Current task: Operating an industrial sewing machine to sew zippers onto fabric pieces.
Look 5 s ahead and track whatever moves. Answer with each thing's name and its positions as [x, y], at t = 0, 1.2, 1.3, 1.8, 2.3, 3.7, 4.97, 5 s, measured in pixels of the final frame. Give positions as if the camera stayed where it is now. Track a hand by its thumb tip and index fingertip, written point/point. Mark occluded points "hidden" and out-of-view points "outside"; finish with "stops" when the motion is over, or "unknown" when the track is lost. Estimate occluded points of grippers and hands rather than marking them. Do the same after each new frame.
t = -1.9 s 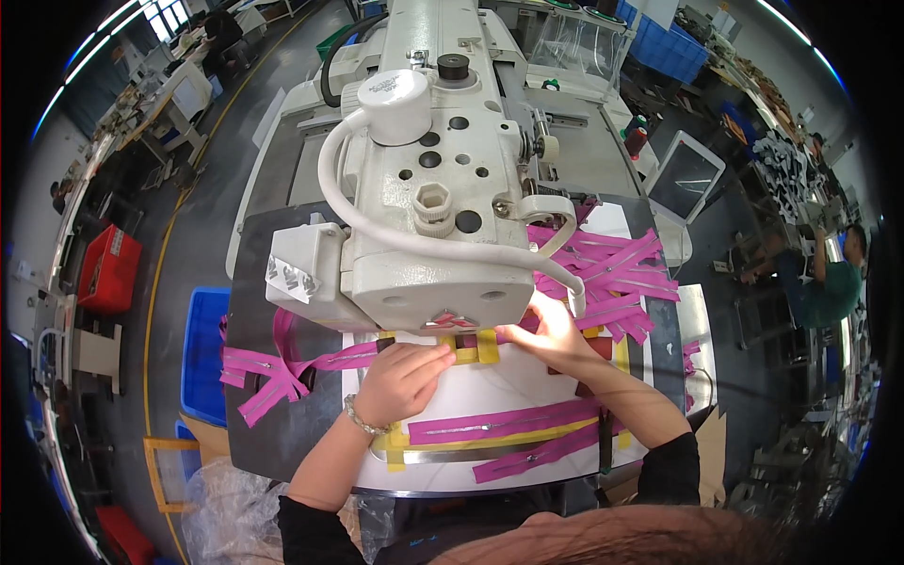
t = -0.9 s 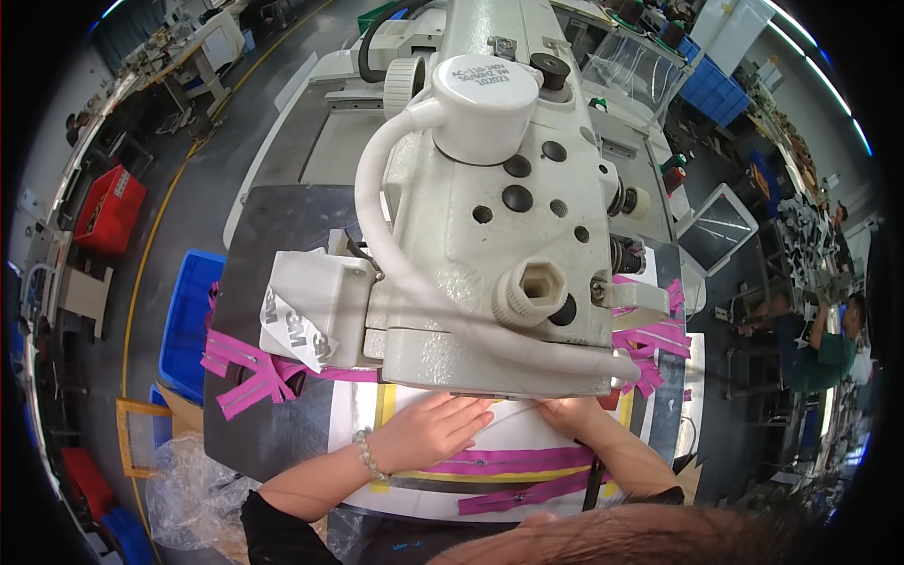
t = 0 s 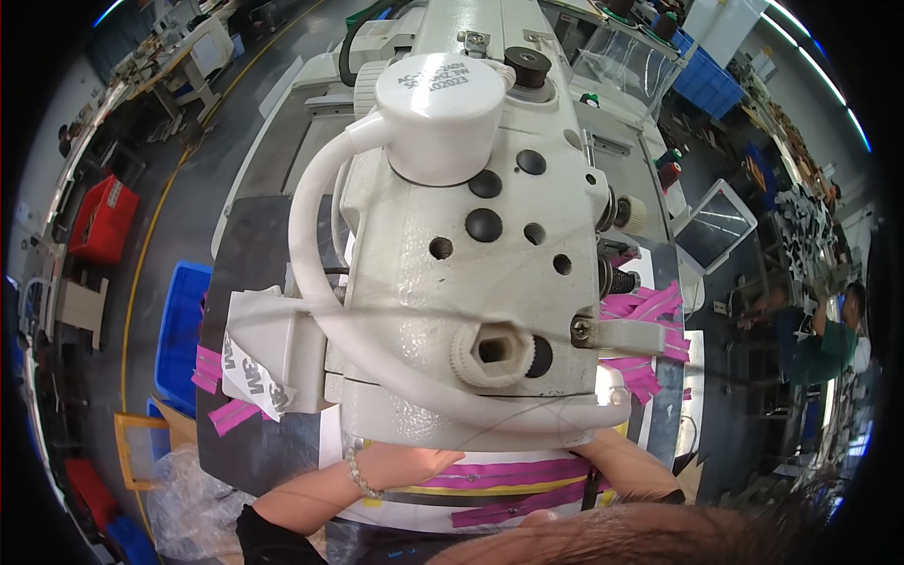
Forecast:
pink zipper with brown end tab: hidden hidden hidden hidden [591, 375] [581, 376] [564, 377] [564, 378]
left hand: [460, 461]/[469, 441] [452, 454]/[482, 434] [460, 452]/[483, 432] [471, 445]/[479, 427] [471, 438]/[481, 424] [451, 399]/[463, 379] [448, 399]/[457, 377] [447, 399]/[456, 376]
right hand: [523, 408]/[510, 386] [524, 409]/[507, 393] [524, 409]/[509, 392] [526, 407]/[511, 397] [509, 405]/[495, 390] [503, 405]/[494, 390] [481, 401]/[476, 369] [481, 401]/[476, 368]

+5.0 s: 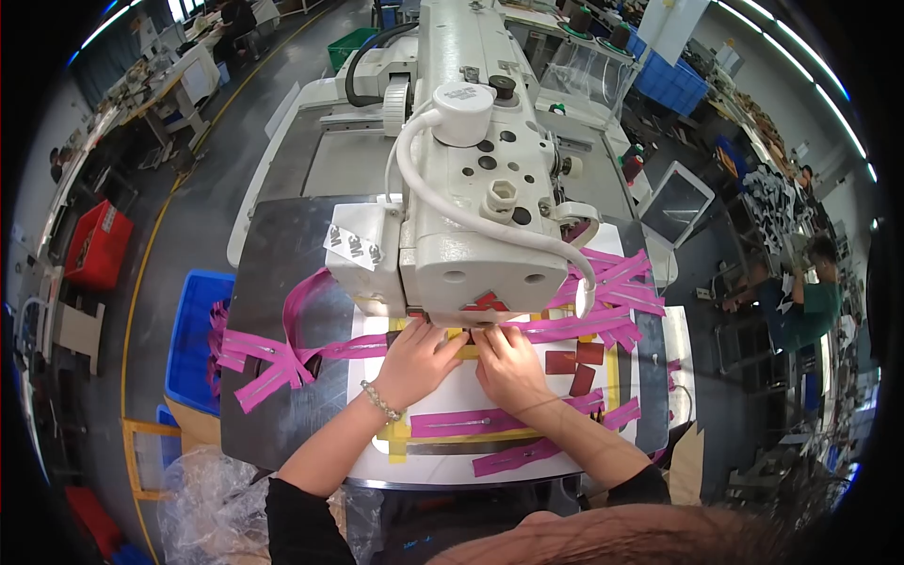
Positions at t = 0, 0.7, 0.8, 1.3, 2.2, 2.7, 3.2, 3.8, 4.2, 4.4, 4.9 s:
pink zipper with brown end tab: [554, 331] [552, 329] [552, 328] [552, 329] [547, 326] [541, 325] [537, 308] [533, 308] [523, 330] stops
left hand: [455, 362]/[462, 338] [448, 363]/[464, 337] [449, 363]/[465, 336] [447, 361]/[462, 336] [444, 357]/[461, 333] [436, 357]/[451, 330] [433, 333]/[430, 306] [443, 336]/[435, 312] [436, 362]/[431, 311] [443, 372]/[433, 314] [450, 363]/[431, 322]
right hand: [485, 361]/[478, 329] [486, 362]/[480, 331] [487, 364]/[480, 332] [485, 370]/[479, 337] [479, 360]/[480, 336] [486, 372]/[482, 348] [487, 352]/[480, 326] [491, 349]/[489, 329] [492, 360]/[491, 350] stops

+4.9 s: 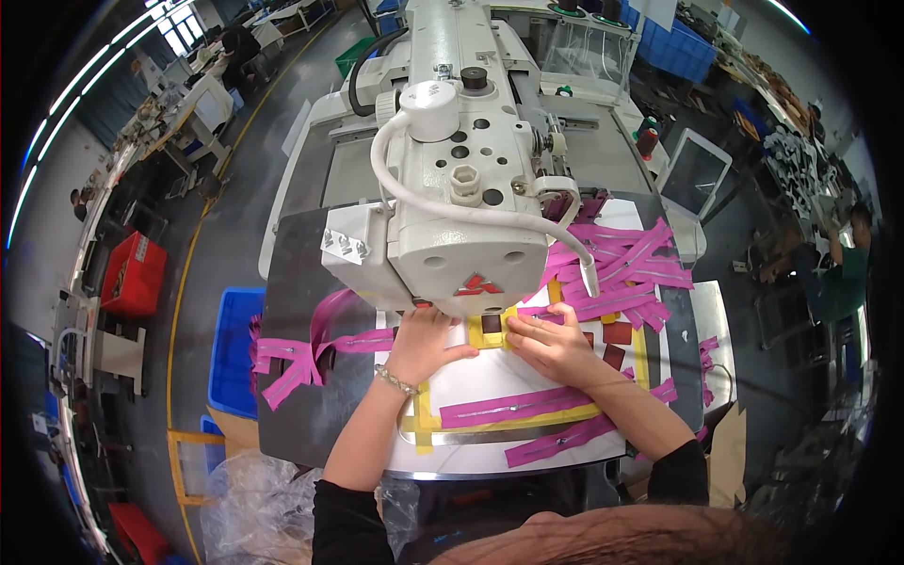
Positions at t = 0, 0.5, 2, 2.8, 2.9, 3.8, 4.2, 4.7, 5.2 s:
pink zipper with brown end tab: [545, 314] [529, 323] [575, 309] [582, 307] [582, 307] [593, 318] [600, 328] [603, 329] [601, 321]
pink zipper with brown end tab: [328, 307] [328, 307] [346, 313] [345, 311] [344, 311] [363, 323] [363, 324] [365, 323] [374, 324]
left hand: [476, 353]/[454, 315] [479, 355]/[452, 326] [474, 336]/[454, 349] [479, 339]/[460, 349] [477, 339]/[460, 348] [491, 352]/[489, 337] [504, 351]/[504, 327] [502, 349]/[498, 327] [495, 352]/[491, 316]
right hand: [520, 346]/[517, 338] [525, 315]/[521, 305] [517, 330]/[503, 317] [516, 331]/[497, 320] [515, 331]/[496, 318] [551, 339]/[548, 341] [549, 334]/[545, 337] [542, 344]/[539, 342] [529, 333]/[525, 315]

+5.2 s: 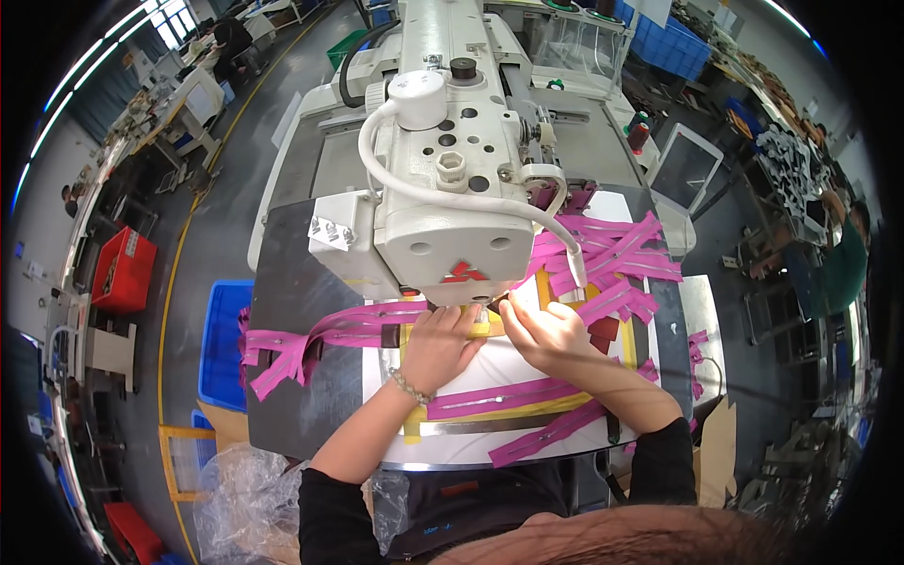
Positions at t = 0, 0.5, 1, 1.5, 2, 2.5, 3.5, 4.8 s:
pink zipper with brown end tab: [588, 311] [565, 328] [594, 334] [495, 374] [482, 364] [486, 371] stops
pink zipper with brown end tab: [360, 314] [357, 319] [334, 339] [292, 343] stops
left hand: [482, 342]/[478, 307] [483, 357]/[475, 344] [437, 319]/[423, 325] [469, 385]/[454, 389] [470, 361]/[477, 331] [465, 369]/[477, 320] [461, 359]/[470, 327] [454, 355]/[449, 334]
right hand: [515, 323]/[511, 305] [542, 360]/[539, 358] [547, 357]/[531, 338] [500, 393]/[498, 390] [482, 377]/[495, 358] [483, 375]/[501, 377] [480, 382]/[499, 380] [486, 371]/[498, 380]

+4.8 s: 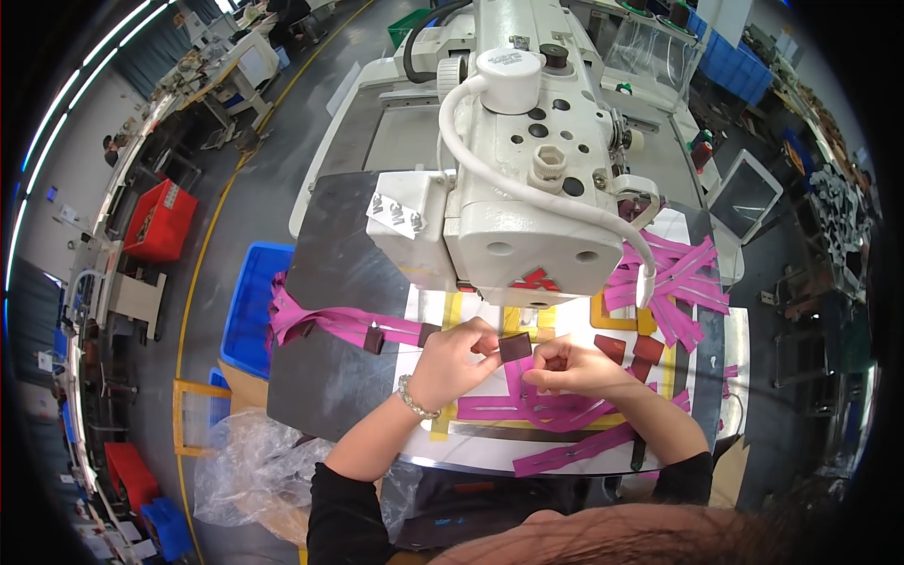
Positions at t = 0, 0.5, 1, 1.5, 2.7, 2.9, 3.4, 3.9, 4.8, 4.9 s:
pink zipper with brown end tab: [520, 379] [521, 376] [452, 386] [346, 343] stops
pink zipper with metal slider: [511, 408] [511, 408] [511, 408] [524, 410] [553, 388] stops
left hand: [498, 355]/[496, 333] [500, 356]/[508, 333] [481, 378]/[464, 333] [291, 273]/[271, 249] [514, 363]/[509, 359] [517, 365]/[512, 362] [507, 358]/[503, 353] [238, 446]/[243, 451] [322, 447]/[319, 446] [361, 436]/[352, 429]
right hand: [528, 377]/[538, 387] [528, 384]/[539, 385] [525, 400]/[515, 383] [535, 421]/[524, 405] [607, 360]/[614, 343] [609, 358]/[612, 341] [603, 379]/[611, 348] [617, 373]/[623, 350] [615, 400]/[612, 378] [629, 407]/[631, 383]

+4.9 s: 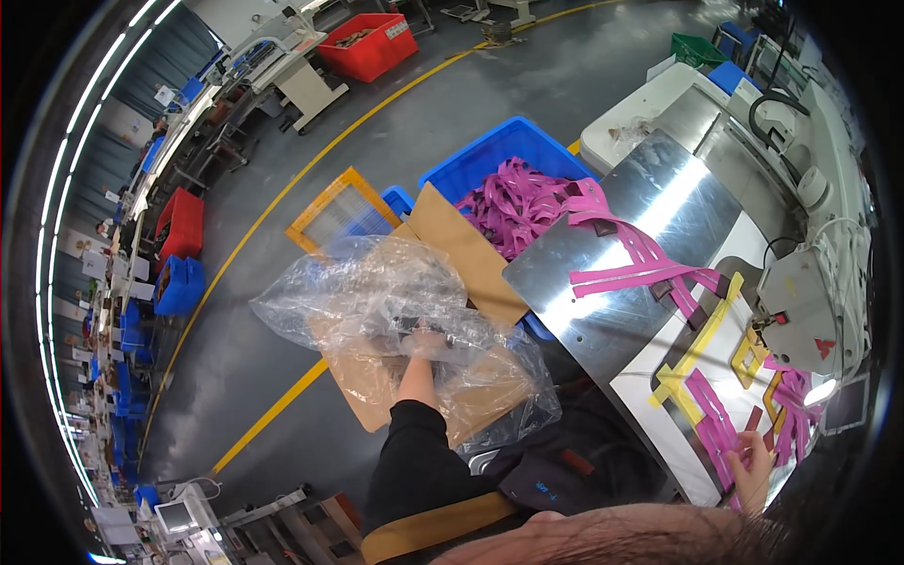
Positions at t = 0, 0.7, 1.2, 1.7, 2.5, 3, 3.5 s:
bunch of red-brown leather tabs: hidden hidden [386, 343] [428, 467] [718, 403] stops
left hand: [445, 349]/[436, 336] [427, 337]/[421, 329] [396, 356]/[393, 348] [401, 477]/[412, 472] [709, 413]/[705, 420] [700, 400]/[719, 401] [700, 414]/[713, 405]
right hand: [729, 460]/[740, 443] [711, 456]/[723, 436] [717, 460]/[729, 439] [717, 453]/[730, 429] [721, 427]/[721, 415] [723, 412]/[720, 405] [719, 408]/[716, 411]

